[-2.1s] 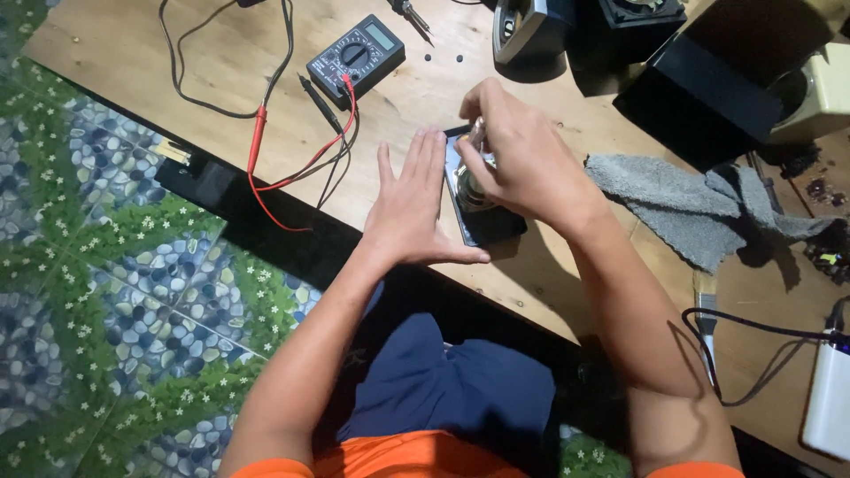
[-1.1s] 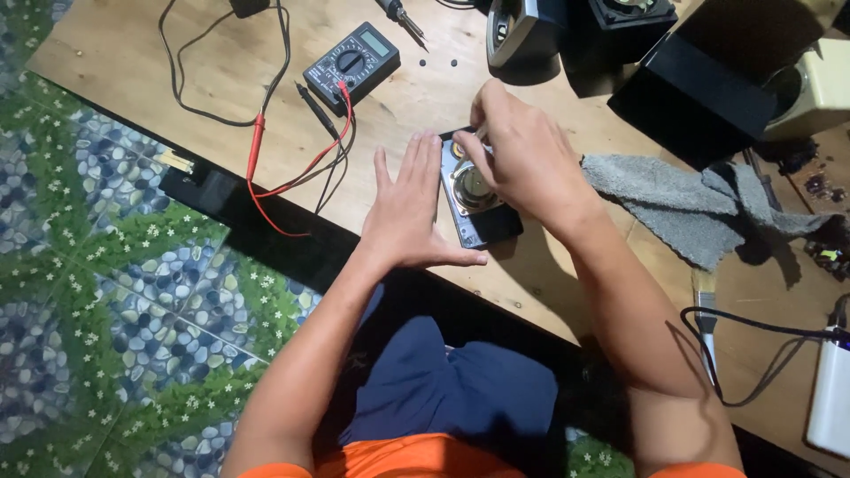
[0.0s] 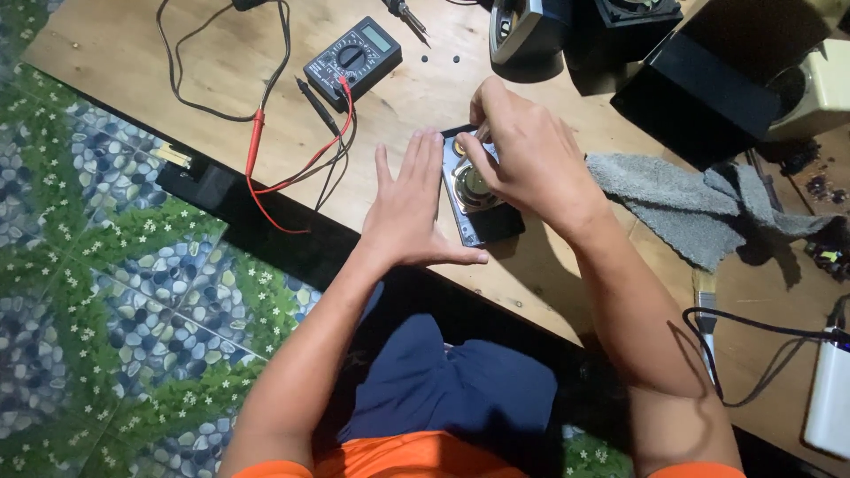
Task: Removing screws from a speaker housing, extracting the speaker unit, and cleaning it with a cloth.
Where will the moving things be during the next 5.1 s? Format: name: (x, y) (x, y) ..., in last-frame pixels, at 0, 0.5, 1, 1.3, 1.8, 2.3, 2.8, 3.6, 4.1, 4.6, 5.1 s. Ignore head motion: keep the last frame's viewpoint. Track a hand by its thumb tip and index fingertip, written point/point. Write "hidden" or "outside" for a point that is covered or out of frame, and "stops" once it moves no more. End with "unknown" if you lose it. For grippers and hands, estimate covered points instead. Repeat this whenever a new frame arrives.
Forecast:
black speaker housing panel: (481, 193) (481, 190) (482, 188) (482, 186) (482, 186) (481, 186) (481, 188) (483, 188) (482, 187) (478, 188) (485, 235)
small round speaker driver: (475, 183) (475, 183) (475, 183) (475, 183) (475, 183) (475, 183) (475, 183) (475, 183) (475, 183) (475, 189) (486, 235)
clear-handled screwdriver: (479, 135) (477, 138) (498, 124) (568, 96) (556, 119) (563, 82) (482, 146) (553, 129) (613, 73) (632, 85) (549, 186)
left hand: (482, 258)/(435, 136) (480, 258)/(436, 136) (482, 259)/(435, 135) (482, 258)/(434, 135) (481, 260)/(434, 135) (482, 261)/(434, 138) (487, 260)/(438, 139) (485, 260)/(435, 137) (484, 260)/(434, 137) (486, 262)/(428, 139) (479, 293)/(413, 188)
right hand: (471, 137)/(483, 112) (466, 140)/(481, 117) (480, 128)/(497, 105) (559, 85)/(590, 70) (534, 124)/(555, 100) (557, 94)/(550, 89) (485, 169)/(486, 168) (566, 151)/(556, 137) (613, 88)/(617, 68) (636, 105)/(615, 89) (552, 202)/(542, 195)

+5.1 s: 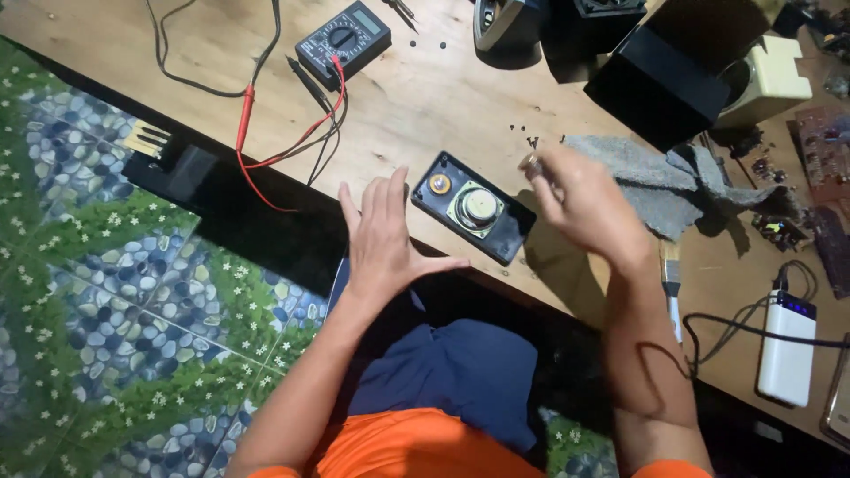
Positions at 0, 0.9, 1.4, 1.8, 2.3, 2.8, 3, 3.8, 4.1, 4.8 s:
clear-handled screwdriver: (533, 162) (551, 193) (585, 195) (501, 205) (513, 207) (553, 213) (531, 217) (530, 215) stops
left hand: (469, 265)/(405, 164) (469, 267)/(470, 163) (480, 243)/(451, 172) (479, 244)/(451, 173) stops
right hand: (536, 177)/(526, 171) (544, 197)/(541, 187) (579, 179)/(569, 180) (480, 218)/(483, 185) (488, 225)/(491, 188) (555, 193)/(549, 187) (540, 198)/(534, 193) (537, 198)/(534, 192) (533, 202)/(533, 198) (522, 196)/(529, 197)

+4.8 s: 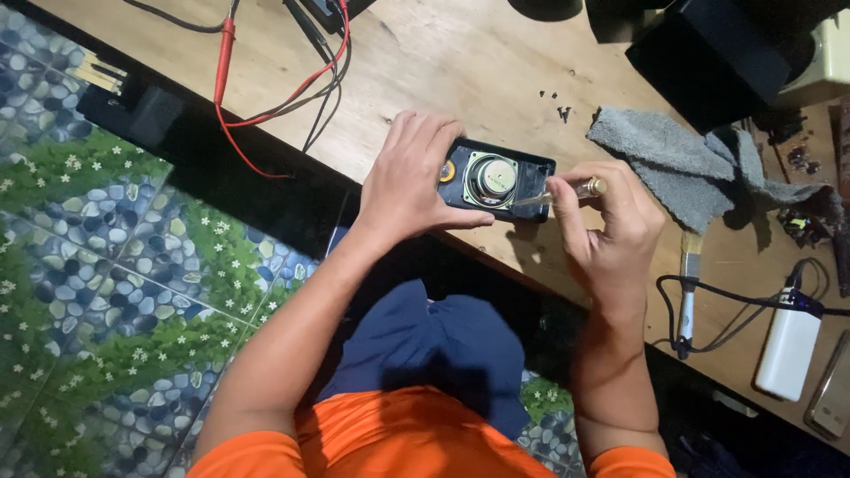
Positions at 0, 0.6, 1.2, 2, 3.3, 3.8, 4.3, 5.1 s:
black speaker housing panel: (495, 181) (493, 180) (493, 177) (495, 176) (485, 156) (486, 158) (491, 160) (487, 169)
clear-handled screwdriver: (552, 194) (550, 187) (537, 186) (542, 181) (545, 167) (549, 161) (574, 156) (551, 176)
left hand: (489, 214)/(459, 137) (492, 217)/(461, 137) (491, 216)/(462, 132) (486, 213)/(461, 125) (480, 201)/(456, 114) (479, 200)/(456, 113) (481, 203)/(458, 113) (482, 210)/(457, 121)
right hand: (553, 173)/(561, 174) (556, 161)/(546, 173) (595, 132)/(562, 153) (574, 114)/(562, 153) (550, 181)/(564, 153) (550, 175)/(567, 152) (562, 163)/(575, 144) (553, 189)/(553, 164)

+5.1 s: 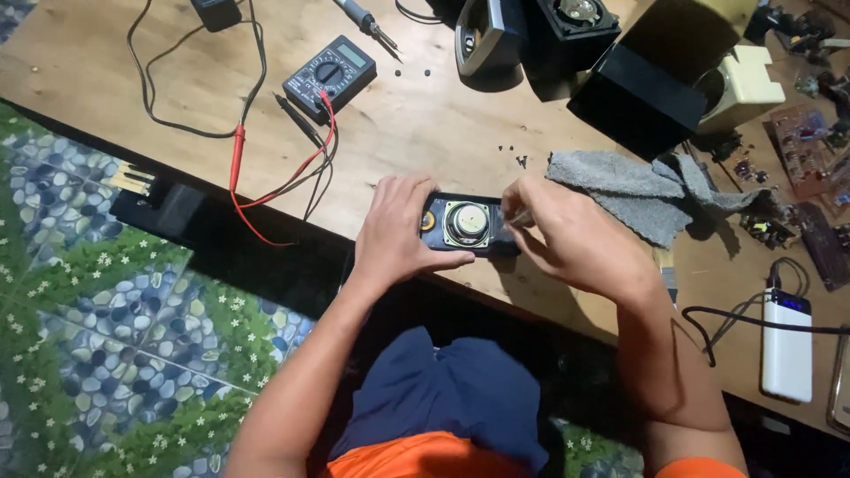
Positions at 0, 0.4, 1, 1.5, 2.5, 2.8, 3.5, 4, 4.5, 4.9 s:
small round speaker driver: (467, 223) (467, 223) (467, 223) (467, 223) (468, 218) (475, 214) (584, 178) (585, 186) (583, 191) (586, 196)
clear-handled screwdriver: (514, 220) (550, 195) (540, 150) (530, 179) (476, 210) (482, 208) (597, 162) (602, 155) (601, 157) (501, 211)
right hand: (518, 230)/(514, 211) (546, 197)/(555, 174) (545, 147)/(563, 140) (551, 192)/(535, 172) (463, 240)/(470, 201) (463, 231)/(477, 197) (579, 184)/(594, 164) (587, 189)/(609, 167) (583, 192)/(607, 176) (484, 215)/(488, 191)

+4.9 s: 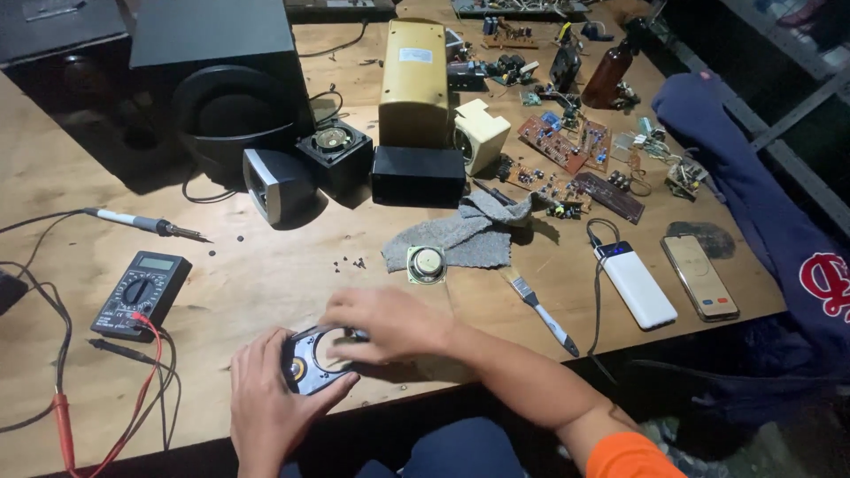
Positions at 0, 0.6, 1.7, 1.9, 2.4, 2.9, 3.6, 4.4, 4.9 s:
black speaker housing panel: (325, 356) (315, 357) (319, 368) (321, 368) (323, 364) (333, 354) (329, 345) (337, 341) (365, 288)
clear-handled screwdriver: (351, 335) (317, 354) (300, 364) (307, 362) (317, 354) (339, 317) (350, 308) (364, 292) (369, 292)
left hand: (353, 377)/(288, 337) (348, 378)/(288, 336) (353, 382)/(294, 340) (358, 379)/(296, 340) (355, 382)/(292, 344) (352, 390)/(285, 345) (354, 389)/(261, 332) stops
right hand: (337, 349)/(330, 325) (336, 362)/(325, 347) (330, 363)/(309, 348) (335, 351)/(320, 343) (341, 347)/(329, 340) (362, 369)/(335, 318) (373, 361)/(346, 313) (386, 354)/(353, 303) (403, 268)/(405, 285)

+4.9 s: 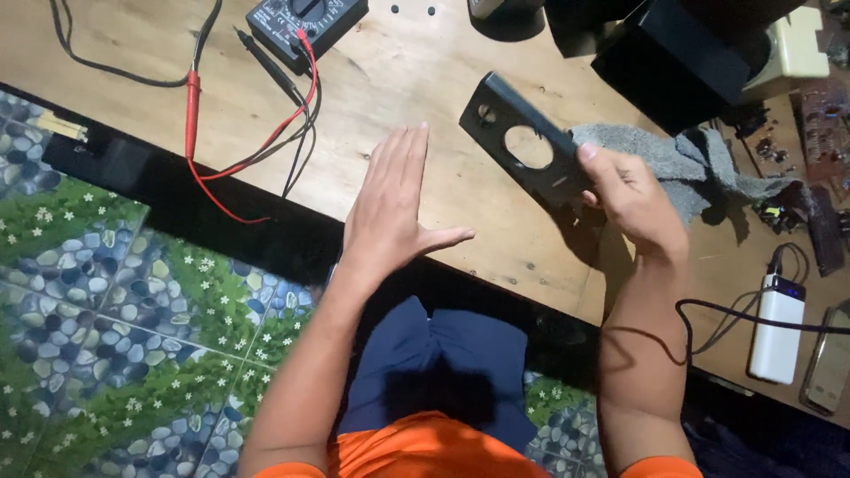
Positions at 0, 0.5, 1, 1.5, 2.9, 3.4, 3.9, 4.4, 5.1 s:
black speaker housing panel: (527, 143) (534, 140) (486, 179) (481, 197) (474, 191) (482, 187) (486, 188) (479, 196) (477, 205)
clear-handled screwdriver: (551, 155) (553, 157) (555, 159) (542, 169) (493, 177) (481, 168) (480, 144) (486, 152) (512, 171)
left hand: (473, 238)/(423, 126) (474, 239)/(422, 131) (475, 233)/(411, 117) (474, 238)/(431, 136) (474, 236)/(436, 130) (480, 229)/(443, 120) (475, 228)/(437, 120) (466, 235)/(430, 130) (467, 243)/(424, 146)
right hand: (589, 151)/(571, 170) (614, 117)/(590, 171) (523, 210)/(548, 192) (520, 205)/(538, 174) (508, 186)/(491, 160) (494, 178)/(491, 171) (481, 170)/(480, 164) (487, 167)/(478, 159) (508, 194)/(501, 176)

